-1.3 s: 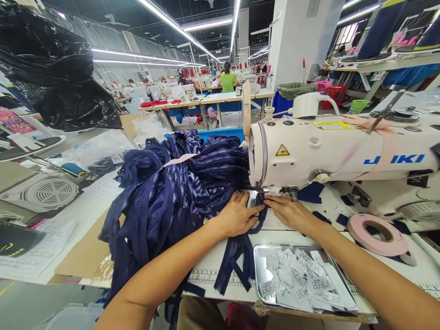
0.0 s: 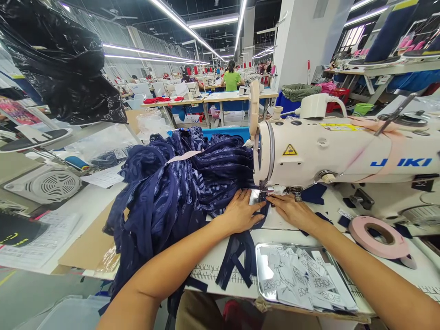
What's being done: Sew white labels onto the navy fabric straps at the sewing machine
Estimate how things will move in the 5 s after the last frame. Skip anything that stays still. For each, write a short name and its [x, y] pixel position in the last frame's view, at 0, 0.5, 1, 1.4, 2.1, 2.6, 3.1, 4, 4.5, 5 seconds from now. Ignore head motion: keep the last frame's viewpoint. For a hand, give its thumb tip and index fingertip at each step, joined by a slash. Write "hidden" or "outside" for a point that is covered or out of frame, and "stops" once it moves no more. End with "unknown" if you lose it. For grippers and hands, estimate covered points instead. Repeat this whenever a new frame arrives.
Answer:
navy fabric strap: [264, 210] [262, 206] [252, 197] [259, 199] [260, 197] [260, 198] [259, 199] [257, 195] [252, 188] [252, 190]
left hand: [262, 217]/[265, 203] [249, 219]/[254, 216] [241, 201]/[246, 191] [255, 203]/[259, 198] [258, 206]/[260, 207] [257, 207]/[262, 206] [251, 214]/[260, 207] [250, 206]/[258, 199] [252, 200]/[256, 192] [252, 200]/[257, 193]
right hand: [277, 205]/[265, 199] [274, 204]/[266, 200] [271, 211]/[263, 207] [271, 208]/[264, 206] [273, 207]/[264, 205] [272, 208]/[264, 207] [273, 209]/[265, 208] [270, 206]/[264, 198] [278, 214]/[276, 212] [283, 210]/[277, 215]

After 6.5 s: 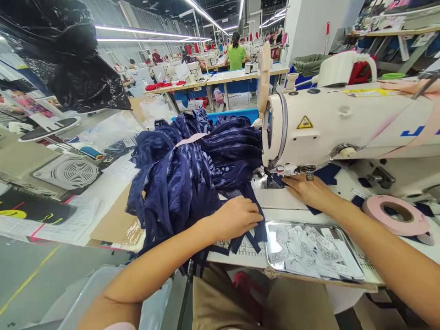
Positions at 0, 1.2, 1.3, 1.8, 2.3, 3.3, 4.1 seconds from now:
navy fabric strap: [258, 218] [276, 204] [277, 205] [268, 208] [263, 205] [252, 198] [270, 193]
white printed label: hidden hidden [340, 244] [331, 224] [272, 194] [256, 187] [276, 193]
navy fabric patch: hidden [343, 207] [343, 207] [343, 207] [343, 207] [335, 202] [314, 205]
left hand: [257, 222]/[257, 222] [284, 197]/[281, 203] [287, 198]/[284, 204] [287, 197]/[279, 199] [282, 189]/[278, 196] [267, 189]/[264, 193] [272, 195]/[266, 201]
right hand: [285, 184]/[281, 181] [346, 253]/[332, 241] [345, 250]/[333, 247] [342, 215]/[337, 220] [279, 186]/[280, 192] [324, 193]/[319, 196] [311, 202]/[312, 205]

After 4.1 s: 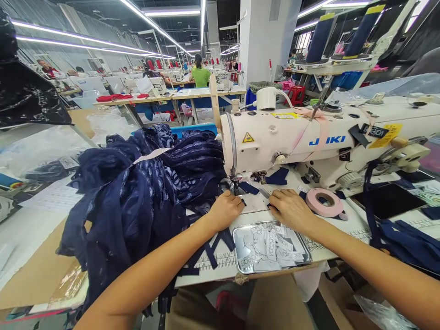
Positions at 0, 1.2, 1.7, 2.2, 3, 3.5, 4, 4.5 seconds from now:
navy fabric strap: [239, 203] [240, 206] [243, 213] [244, 212] [241, 205] [242, 207] [239, 198] [241, 196]
navy fabric patch: [271, 207] [241, 203] [239, 209] [240, 206] [242, 203] hidden hidden hidden
left hand: [239, 204]/[235, 211] [237, 215]/[236, 218] [238, 218]/[239, 220] [240, 218]/[240, 221] [238, 209]/[235, 212] [237, 211]/[234, 214] [238, 211]/[237, 211] [238, 206]/[240, 207]
right hand: [272, 205]/[273, 208] [245, 203]/[247, 207] [246, 206]/[247, 213] [246, 203]/[252, 208] [245, 202]/[251, 209] [248, 209]/[243, 213] [251, 199]/[240, 199] [252, 196]/[239, 193]

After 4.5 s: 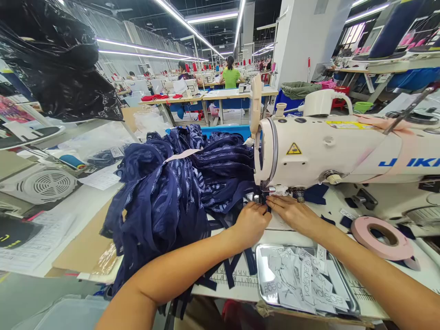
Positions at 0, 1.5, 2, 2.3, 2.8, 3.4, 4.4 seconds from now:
navy fabric strap: [267, 207] [260, 196] [257, 199] [259, 200] [255, 201] [259, 197] [257, 196]
left hand: [264, 218]/[265, 218] [254, 208]/[260, 209] [253, 211]/[262, 206] [253, 212]/[262, 210] [243, 212]/[248, 203] [253, 212]/[261, 205] [249, 207]/[260, 200]
right hand: [280, 209]/[266, 203] [275, 209]/[267, 204] [271, 212]/[263, 206] [273, 211]/[264, 208] [274, 212]/[265, 209] [274, 211]/[265, 207] [270, 211]/[265, 199]

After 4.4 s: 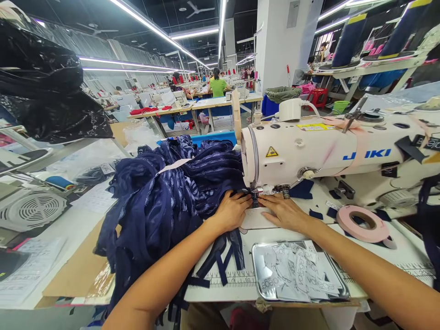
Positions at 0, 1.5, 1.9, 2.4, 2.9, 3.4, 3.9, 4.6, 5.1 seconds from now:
navy fabric strap: [250, 198] [245, 192] [246, 189] [240, 187] hidden hidden hidden hidden hidden
navy fabric strap: hidden [243, 239] [243, 239] [243, 239] [245, 235] [265, 218] [258, 224] [250, 231] [249, 232]
left hand: [243, 210]/[253, 202] [246, 202]/[249, 197] [248, 199]/[249, 196] [244, 195]/[248, 195] [242, 242]/[245, 240] [257, 208]/[263, 209] [263, 211]/[261, 212] [258, 208]/[255, 218] [261, 214]/[257, 216]
right hand: [263, 211]/[257, 200] [273, 210]/[269, 216] [270, 209]/[266, 214] [276, 203]/[269, 205] [275, 203]/[271, 203] [311, 281]/[307, 276] [306, 278]/[314, 290] [260, 207]/[262, 211] [258, 207]/[261, 210]

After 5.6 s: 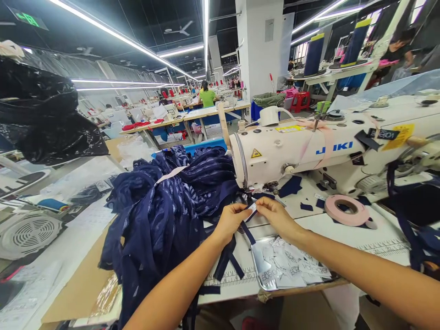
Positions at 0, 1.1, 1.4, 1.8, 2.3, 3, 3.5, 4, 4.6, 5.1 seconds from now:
navy fabric strap: [245, 228] [252, 214] [250, 216] [251, 215] [251, 215] [255, 214] [253, 216] [255, 207] [255, 205] [256, 201]
left hand: [257, 211]/[254, 212] [251, 219]/[247, 222] [248, 220]/[244, 225] [248, 219]/[245, 223] [248, 217]/[245, 222] [251, 218]/[250, 219] [247, 224]/[245, 225] [255, 218]/[256, 218] [255, 215]/[256, 215] [255, 212]/[255, 212]
right hand: [255, 206]/[257, 210] [266, 209]/[258, 211] [258, 209]/[259, 209] [260, 207]/[261, 211] [260, 206]/[259, 212] [257, 207]/[258, 214] [265, 218]/[256, 219] [268, 205]/[254, 205] [265, 203]/[254, 203] [264, 200]/[252, 201]

